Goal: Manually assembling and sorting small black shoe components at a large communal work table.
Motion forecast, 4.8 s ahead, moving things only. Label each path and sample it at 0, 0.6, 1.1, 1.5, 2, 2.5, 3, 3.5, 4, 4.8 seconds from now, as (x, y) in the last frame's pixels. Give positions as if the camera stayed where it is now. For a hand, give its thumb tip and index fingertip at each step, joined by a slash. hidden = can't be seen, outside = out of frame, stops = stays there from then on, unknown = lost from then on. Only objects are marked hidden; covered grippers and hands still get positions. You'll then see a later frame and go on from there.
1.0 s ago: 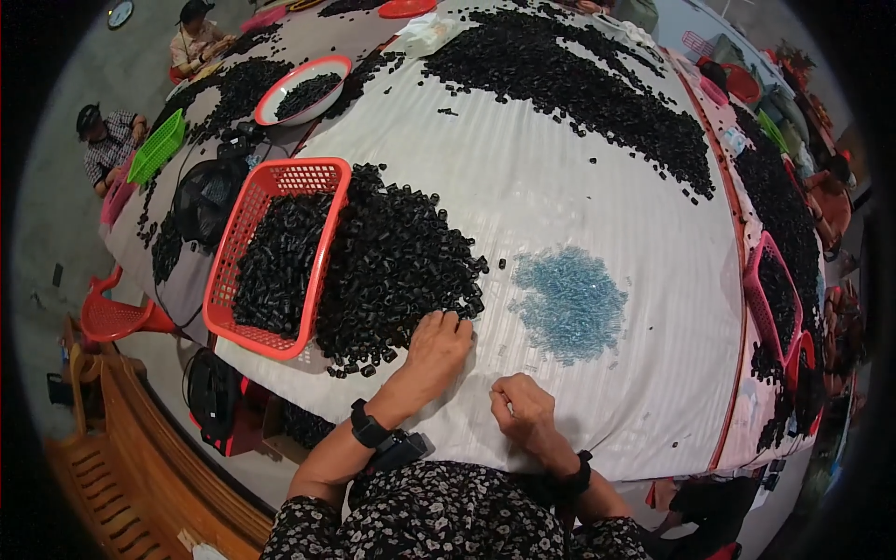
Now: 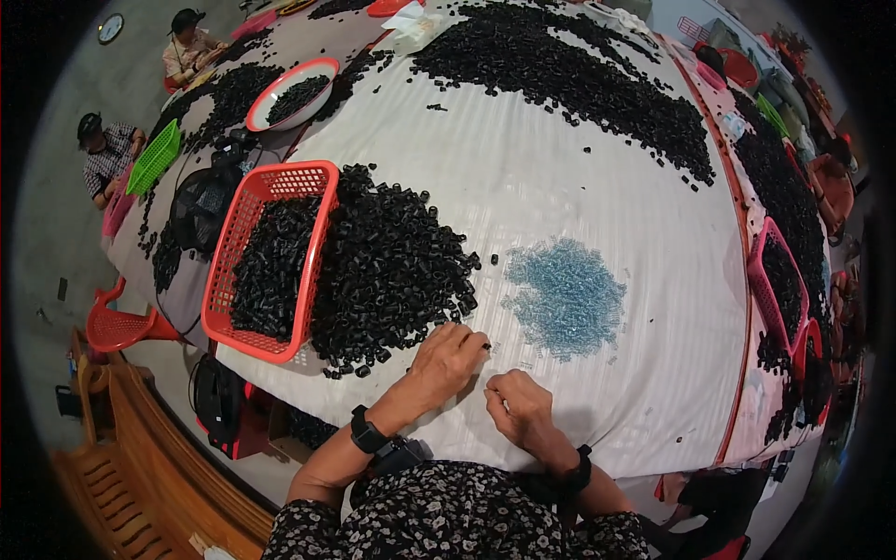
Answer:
small black plastic cap: hidden hidden hidden hidden hidden hidden hidden (460, 335) (441, 360) (447, 354)
left hand: (478, 350)/(482, 344) (460, 282)/(475, 274) (477, 286)/(486, 276) (473, 331)/(490, 312) (443, 324)/(450, 316) (463, 313)/(457, 305) (454, 312)/(454, 311) (448, 323)/(445, 319) (439, 349)/(437, 342) (431, 335)/(438, 334)
right hand: (495, 391)/(496, 389) (492, 391)/(495, 388) (489, 393)/(493, 389) (491, 392)/(492, 389) (492, 391)/(492, 388) (492, 389)/(494, 385) (491, 389)/(495, 386) (490, 388)/(495, 386) (500, 394)/(497, 388) (482, 406)/(480, 397)

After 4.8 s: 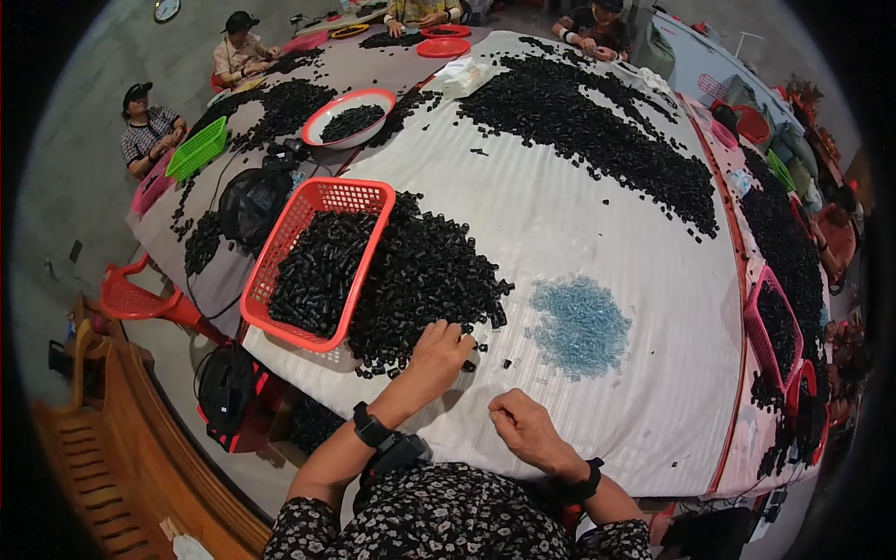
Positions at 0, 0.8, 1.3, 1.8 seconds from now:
small black plastic cap: (469, 367) (492, 394) (492, 409) (494, 428)
left hand: (456, 349)/(463, 349) (487, 399)/(495, 390) (487, 413)/(490, 407) (490, 432)/(493, 426)
right hand: (497, 415)/(496, 407) (515, 398)/(517, 388) (503, 412)/(504, 404) (497, 432)/(503, 427)

